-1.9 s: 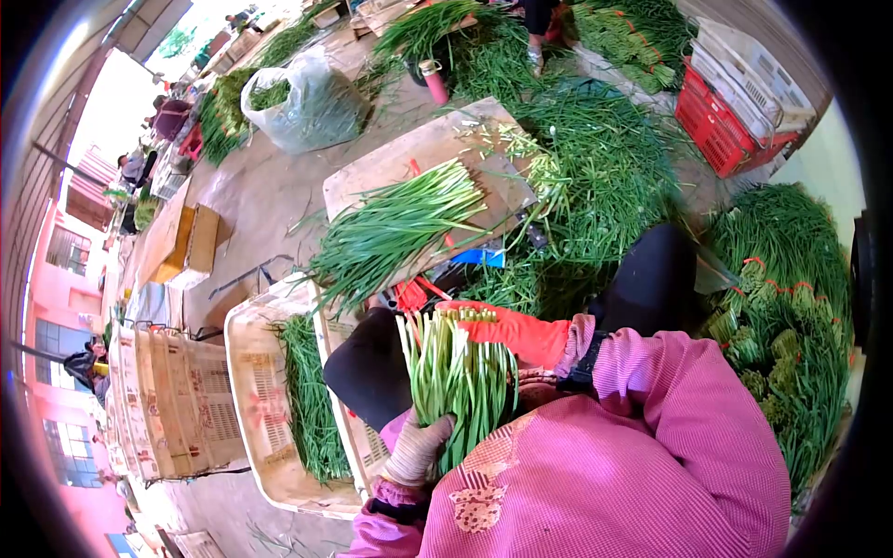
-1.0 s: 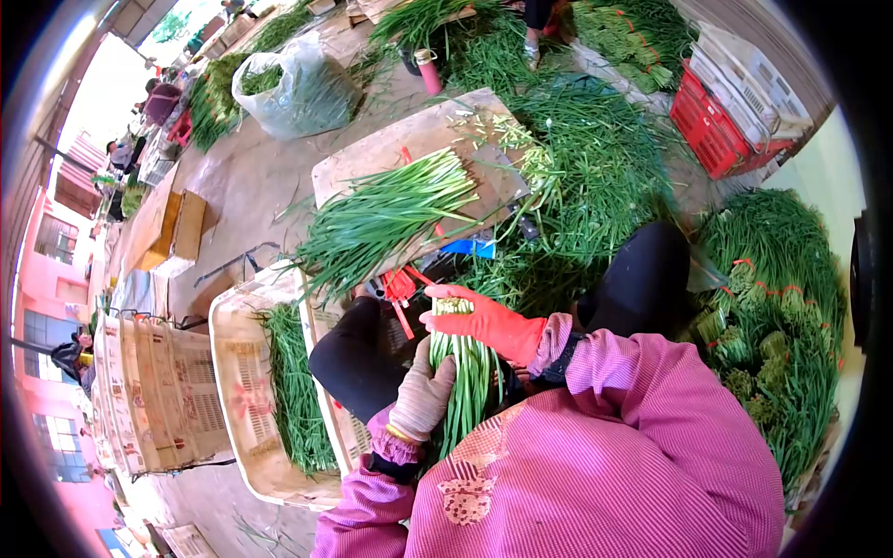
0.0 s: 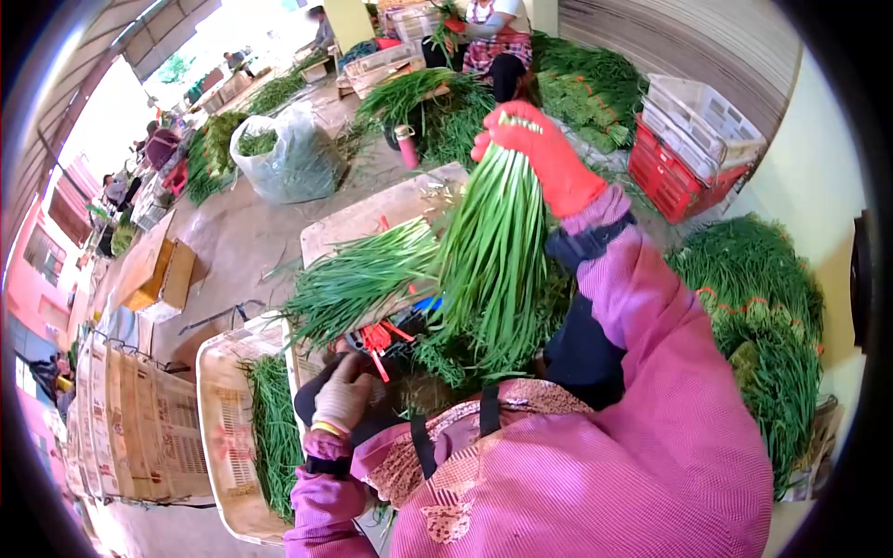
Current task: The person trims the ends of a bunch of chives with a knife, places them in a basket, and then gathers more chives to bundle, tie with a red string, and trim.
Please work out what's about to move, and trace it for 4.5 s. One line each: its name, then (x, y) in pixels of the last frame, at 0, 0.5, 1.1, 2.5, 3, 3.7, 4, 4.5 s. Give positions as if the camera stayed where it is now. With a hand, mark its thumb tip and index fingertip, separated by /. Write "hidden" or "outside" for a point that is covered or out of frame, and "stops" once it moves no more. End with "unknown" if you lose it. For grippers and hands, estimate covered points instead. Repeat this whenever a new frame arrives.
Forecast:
handful of green chives: (497, 237) (453, 327) (447, 347) (373, 355) (382, 348) (369, 235) hidden hidden
left hand: (365, 368)/(362, 357) (423, 264)/(419, 235) (408, 324)/(426, 307) (282, 330)/(294, 299) (300, 319)/(317, 288) (387, 239)/(386, 208) (407, 253)/(407, 230) (404, 258)/(395, 222)
right hand: (498, 128)/(491, 119) (367, 235)/(363, 214) (382, 295)/(358, 273) (523, 323)/(533, 335) (446, 241)/(452, 220) (360, 263)/(355, 267) (386, 299)/(391, 303) (440, 258)/(447, 254)

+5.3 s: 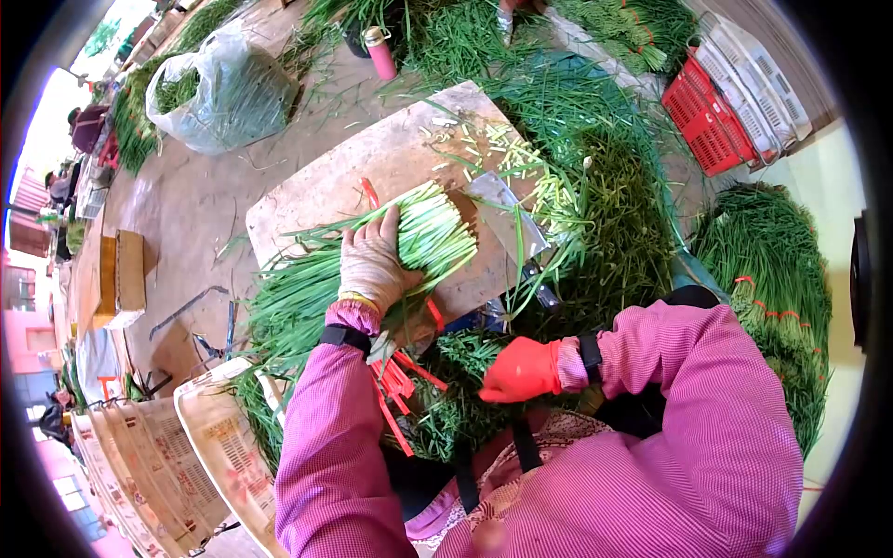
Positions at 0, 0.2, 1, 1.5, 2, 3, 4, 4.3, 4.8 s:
large bunch of green chives: (349, 272) (348, 275) (341, 283) (338, 283) (338, 288) (333, 306) (340, 290) (334, 290) (330, 295)
red string: (370, 194) (370, 194) (411, 276) (380, 195) (379, 193) (402, 238) (414, 251) (397, 236) (389, 232)
left hand: (417, 271)/(392, 203) (418, 272)/(393, 202) (398, 259)/(392, 216) (429, 279)/(396, 223) (411, 266)/(400, 230) (401, 272)/(383, 243) (421, 278)/(396, 226) (421, 277)/(391, 219) (416, 278)/(383, 223)
right hand: (483, 381)/(502, 372) (446, 324)/(466, 344) (410, 279)/(416, 303) (369, 195)/(386, 195) (378, 201)/(385, 203) (396, 255)/(404, 252) (407, 111)/(404, 106) (449, 157)/(430, 159) (415, 184)/(409, 169)

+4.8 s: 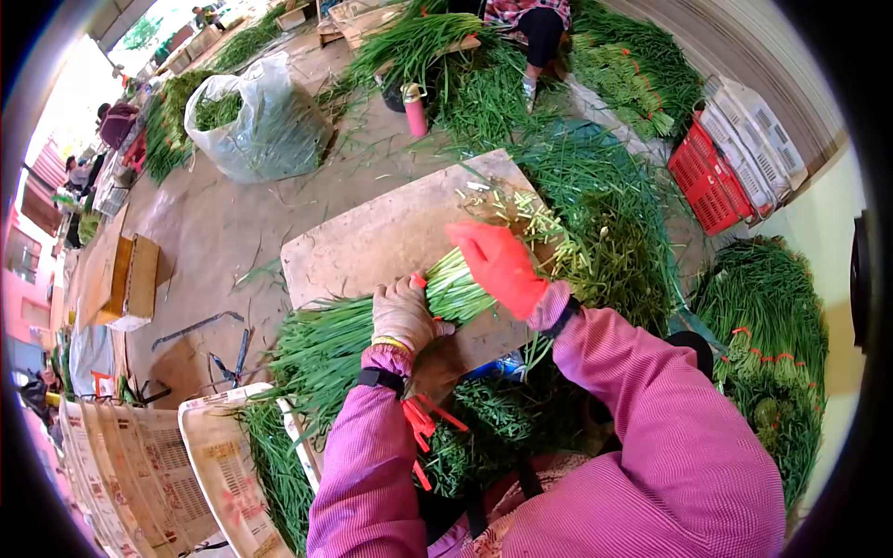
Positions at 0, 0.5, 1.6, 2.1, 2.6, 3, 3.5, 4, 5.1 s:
large bunch of green chives: (366, 335) (361, 330) (366, 339) (355, 343) (358, 356) (360, 352) stops
red string: (420, 283) (422, 285) (427, 307) (429, 299) (448, 324) (444, 320) (447, 325) (447, 324) (446, 312)
left hand: (447, 327)/(422, 274) (445, 324)/(420, 273) (454, 326)/(425, 278) (447, 322)/(435, 314) (438, 301)/(430, 299) (435, 297)/(432, 302) (433, 297)/(433, 298) (432, 296)/(430, 296) (438, 294)/(431, 285)
right hand: (460, 243)/(454, 228) (445, 320)/(446, 317) (423, 304)/(429, 301) (431, 292)/(428, 287) (445, 300)/(444, 297) (439, 295)/(442, 293) (437, 317)/(440, 313) (440, 306)/(446, 301) (442, 309)/(444, 307)

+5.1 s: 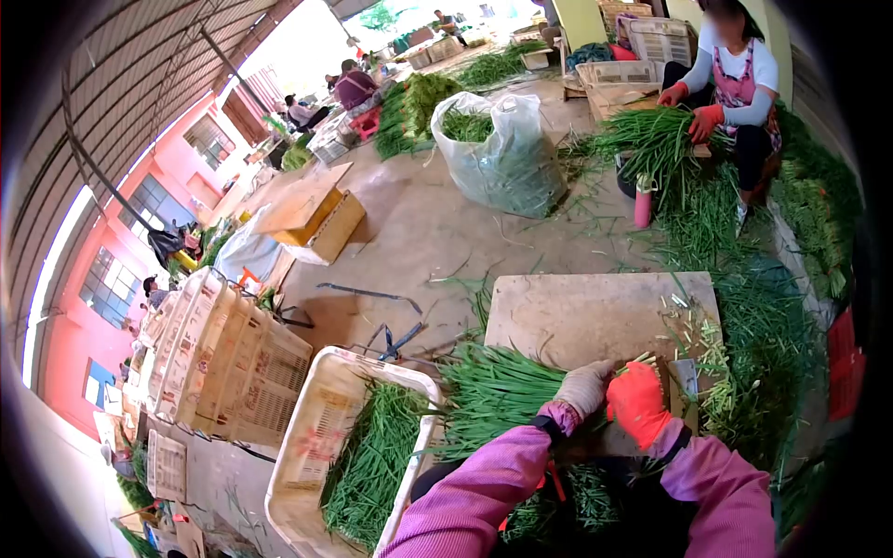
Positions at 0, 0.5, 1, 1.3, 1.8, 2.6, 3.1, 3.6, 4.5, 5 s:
large bunch of green chives: (527, 392) (523, 385) (524, 380) (526, 382) (533, 388) (549, 399) (547, 397) (545, 400) (541, 395) (566, 426)
red string: (611, 398) (609, 380) hidden hidden hidden hidden hidden (642, 374) (609, 404) (613, 400)
left hand: (612, 380)/(611, 369) (612, 378)/(610, 369) (609, 381)/(613, 370) (602, 379)/(602, 374) (602, 369)/(599, 362) (645, 376)/(638, 374) (648, 399)/(646, 394) (629, 375)/(630, 366) (610, 378)/(609, 363) (628, 448)/(635, 427)
right hand: (610, 393)/(614, 392) (606, 390)/(611, 391) (604, 385)/(612, 388) (601, 387)/(611, 389) (586, 385)/(591, 380) (608, 374)/(601, 368) (599, 384)/(599, 378) (617, 367)/(613, 363) (650, 414)/(636, 390) (692, 425)/(649, 398)

